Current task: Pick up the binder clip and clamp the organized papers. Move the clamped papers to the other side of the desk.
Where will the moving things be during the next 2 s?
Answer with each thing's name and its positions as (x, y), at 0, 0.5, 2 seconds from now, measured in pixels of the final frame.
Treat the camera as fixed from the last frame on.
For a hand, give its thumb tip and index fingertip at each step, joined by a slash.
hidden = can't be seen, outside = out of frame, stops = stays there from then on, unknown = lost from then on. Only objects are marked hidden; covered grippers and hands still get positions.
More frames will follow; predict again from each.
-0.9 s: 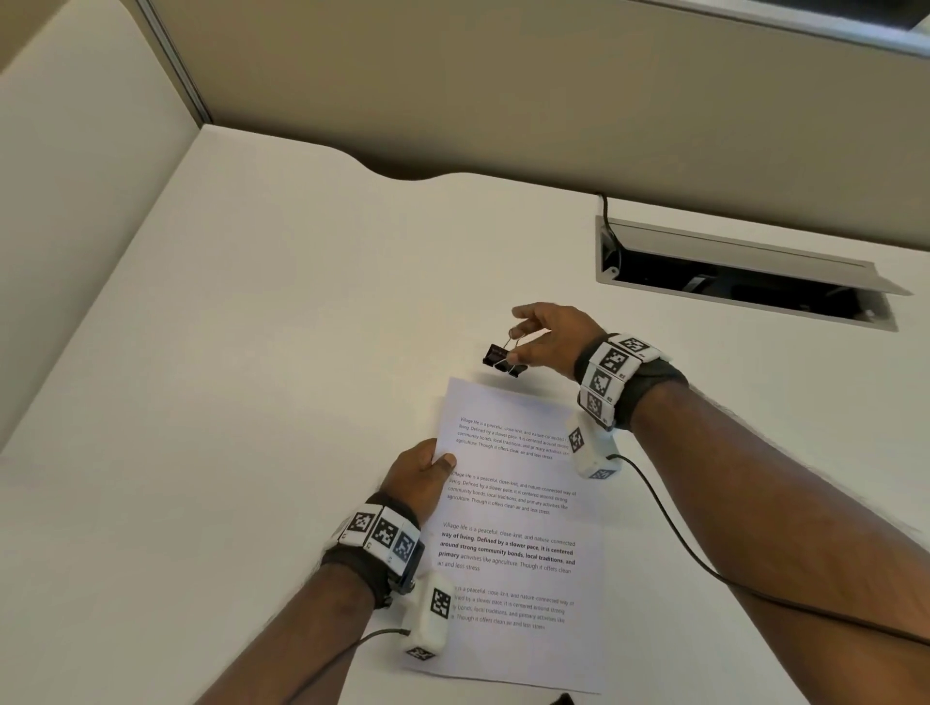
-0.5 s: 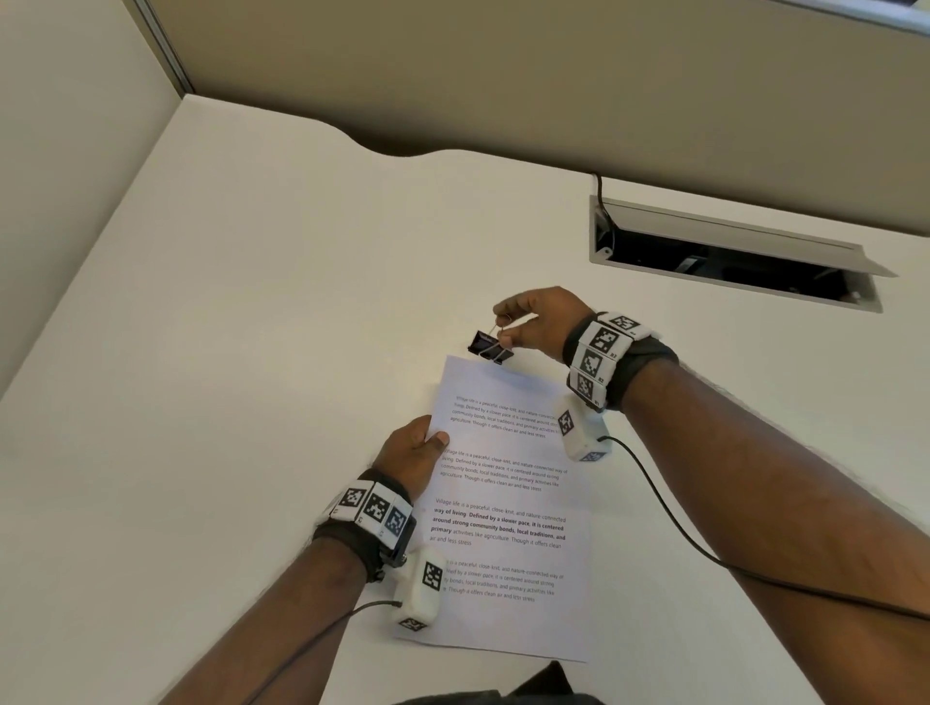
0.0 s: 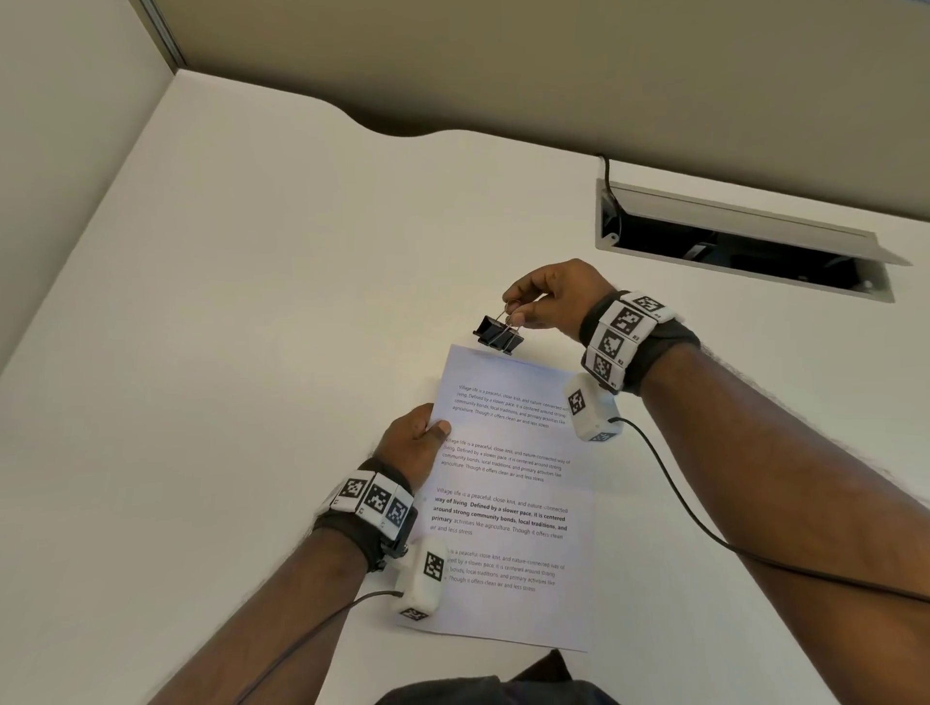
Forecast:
black binder clip: (498, 333) (489, 352) (503, 316)
stack of printed white papers: (507, 490) (507, 491) (559, 454)
left hand: (444, 419)/(452, 415) (446, 420)/(454, 413) (471, 395)/(489, 386)
right hand: (514, 323)/(508, 304) (499, 337)/(493, 320) (633, 489)/(624, 475)

